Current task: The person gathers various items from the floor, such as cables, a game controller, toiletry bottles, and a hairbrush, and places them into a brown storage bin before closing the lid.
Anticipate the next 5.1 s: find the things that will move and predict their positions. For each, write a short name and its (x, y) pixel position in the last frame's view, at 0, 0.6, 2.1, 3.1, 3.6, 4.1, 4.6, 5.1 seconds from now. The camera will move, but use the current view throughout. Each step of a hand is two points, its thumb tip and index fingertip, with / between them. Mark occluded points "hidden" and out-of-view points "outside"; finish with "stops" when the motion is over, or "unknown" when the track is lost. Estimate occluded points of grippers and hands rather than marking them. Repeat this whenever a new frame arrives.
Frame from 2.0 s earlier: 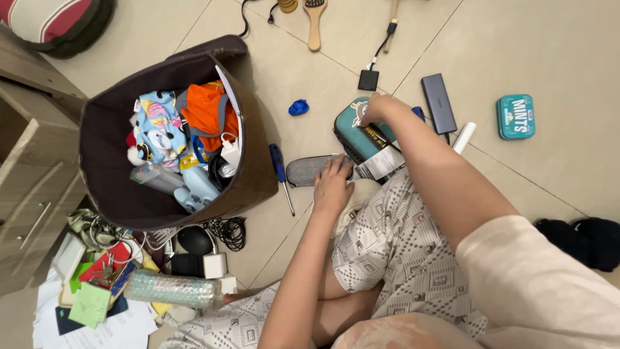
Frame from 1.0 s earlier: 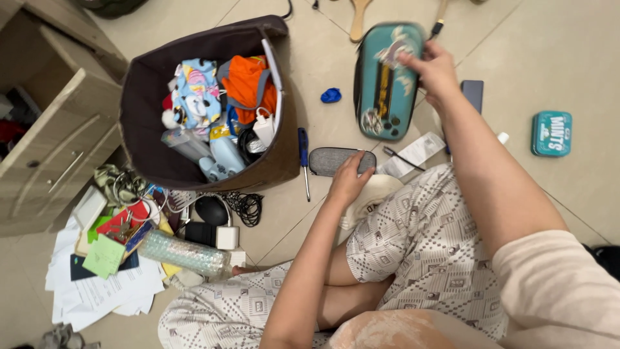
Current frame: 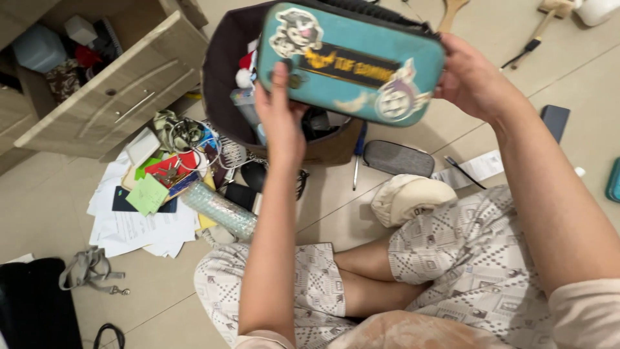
teal gaming case with stickers: (349, 64) (295, 56) (277, 53) (239, 114) (245, 126) stops
light blue game controller: (291, 128) (291, 128) (205, 89) (179, 78) (268, 99) (268, 109) (276, 126) (275, 125)
left hand: (278, 69)/(280, 64) (278, 114)/(281, 118) (207, 103)/(200, 93) (189, 91)/(168, 83) (261, 109)/(253, 92) (265, 124)/(247, 99) (241, 117)/(237, 88) (244, 116)/(232, 90)
right hand: (449, 56)/(423, 38) (331, 46)/(342, 28) (297, 53)/(304, 28) (250, 139)/(251, 121) (291, 133)/(295, 133) (269, 118)/(273, 97) (269, 125)/(275, 111) (264, 125)/(257, 104)

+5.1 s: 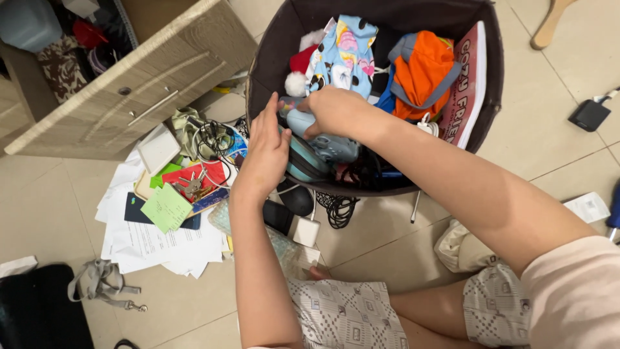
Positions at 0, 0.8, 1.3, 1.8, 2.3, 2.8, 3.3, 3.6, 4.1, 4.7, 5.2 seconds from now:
light blue game controller: (322, 138) (328, 146) (325, 140) (300, 127) stops
gray fabric zip case: (473, 190) (473, 190) (473, 190) (473, 190) (473, 190) (473, 190) (473, 190) (473, 190) (496, 165) (552, 170) (382, 120)
white paper receipt: (584, 208) (584, 208) (584, 208) (584, 208) (584, 208) (584, 208) (548, 162) (510, 133) (511, 149) stops
left hand: (288, 131)/(272, 93) (284, 128)/(267, 91) (282, 127)/(271, 90) (362, 125)/(357, 94) (517, 133)/(552, 105) (504, 169)/(516, 151) (511, 193)/(513, 180) (493, 170)/(494, 132) (490, 186)/(483, 159) (531, 204)/(498, 158) (344, 138)/(342, 115)
right hand: (309, 138)/(299, 107) (290, 131)/(293, 118) (322, 137)/(309, 113) (376, 104)/(369, 88) (595, 88)/(579, 76) (569, 129)/(559, 112) (559, 136)/(548, 115) (554, 139)/(539, 115) (518, 160)/(505, 133) (588, 162)/(585, 123) (404, 121)/(426, 94)

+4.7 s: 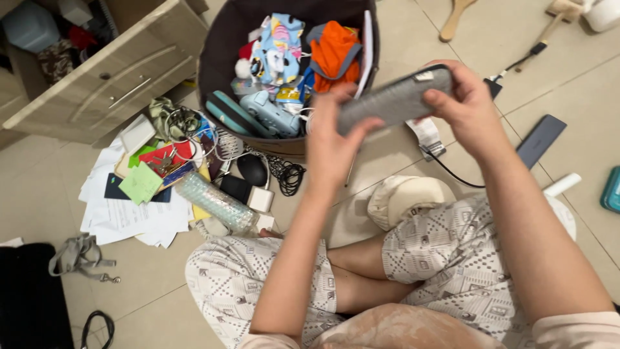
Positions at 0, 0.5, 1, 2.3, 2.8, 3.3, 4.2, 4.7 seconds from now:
gray fabric zip case: (392, 101) (304, 87) (301, 94) (296, 86) stops
small black adapter with short cable: (491, 88) (491, 88) (491, 88) (491, 88) (491, 88) (491, 88) (461, 87) (427, 91)
blue-handled screwdriver: (503, 156) (503, 156) (503, 156) (480, 150) (463, 113) (462, 123) stops
left hand: (380, 123)/(354, 92) (279, 101)/(275, 83) (311, 115)/(311, 88) (434, 155)/(441, 148) (427, 179)/(437, 159) (431, 188)/(433, 178) (445, 130)/(430, 92) (429, 108)/(424, 86)
right hand: (420, 98)/(421, 76) (323, 91)/(336, 70) (328, 96)/(329, 81) (459, 139)/(471, 124) (448, 101)/(461, 107) (474, 111)/(481, 109) (460, 77)/(453, 79) (492, 96)/(532, 87)

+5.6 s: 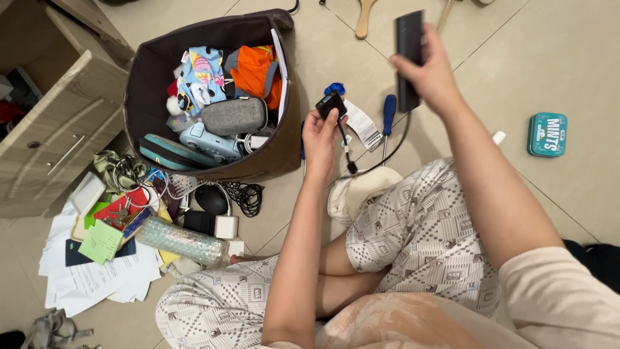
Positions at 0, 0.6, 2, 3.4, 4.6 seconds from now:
dark gray USB hub with cable: (409, 60) (346, 123) (321, 122) (105, 277) (151, 313)
small black adapter with short cable: (330, 105) (308, 109) (297, 107) (108, 251) hidden
left hand: (332, 110)/(331, 110) (309, 113)/(312, 102) (313, 112)/(307, 101) (94, 286)/(106, 252) (126, 304)/(124, 315)
right hand: (393, 59)/(413, 26) (347, 115)/(339, 91) (335, 157)/(325, 132) (171, 235)/(167, 232) (229, 221)/(218, 224)

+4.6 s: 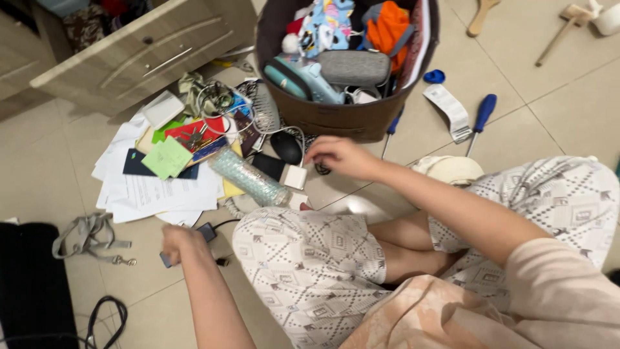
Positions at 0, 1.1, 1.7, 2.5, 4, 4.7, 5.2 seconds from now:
blue-handled screwdriver: (392, 127) (396, 120) (455, 70) outside (404, 40) stops
blue-handled screwdriver: (482, 116) (469, 98) (483, 68) outside hidden hidden hidden
white stick with cat-shaped head: (599, 155) (599, 155) (599, 155) (599, 155) (599, 155) (603, 80) (491, 19)
left hand: (167, 229)/(161, 241) (400, 119)/(394, 106) (464, 78)/(448, 64) (399, 14)/outside (496, 79)/(493, 76) (531, 115)/(514, 89) (431, 39)/(407, 27)
right hand: (322, 163)/(311, 162) (457, 105)/(474, 101) (470, 73)/(463, 72) (478, 60)/(468, 47) (565, 117)/(569, 115) (578, 87)/(612, 61) (502, 96)/(498, 82)

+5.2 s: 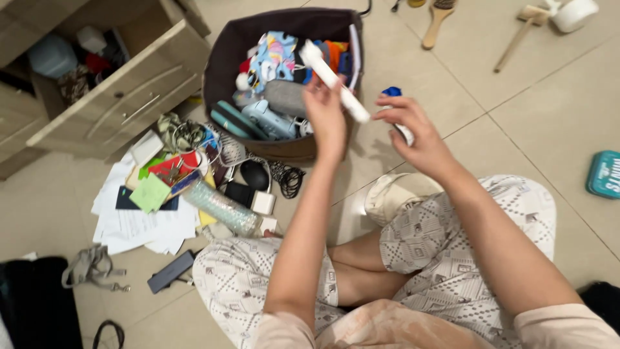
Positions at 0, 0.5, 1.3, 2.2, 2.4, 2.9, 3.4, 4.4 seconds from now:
white stick with cat-shaped head: (334, 81) (328, 79) (324, 89) (327, 108) stops
wooden hairbrush: (438, 15) (438, 15) (428, 13) outside (283, 54) (265, 65) (270, 70) (270, 70)
left hand: (339, 82)/(322, 72) (335, 98)/(316, 86) (324, 71)/(313, 92) (295, 86)/(297, 89) (275, 98)/(278, 98) (294, 107)/(285, 99) (311, 96)/(298, 86) (315, 91)/(303, 84)
right hand: (394, 131)/(380, 121) (404, 108)/(395, 100) (408, 63)/(420, 43) (364, 60)/(379, 16) (305, 94)/(298, 60) (298, 70)/(280, 66) (338, 24)/(331, 23) (404, 13)/outside

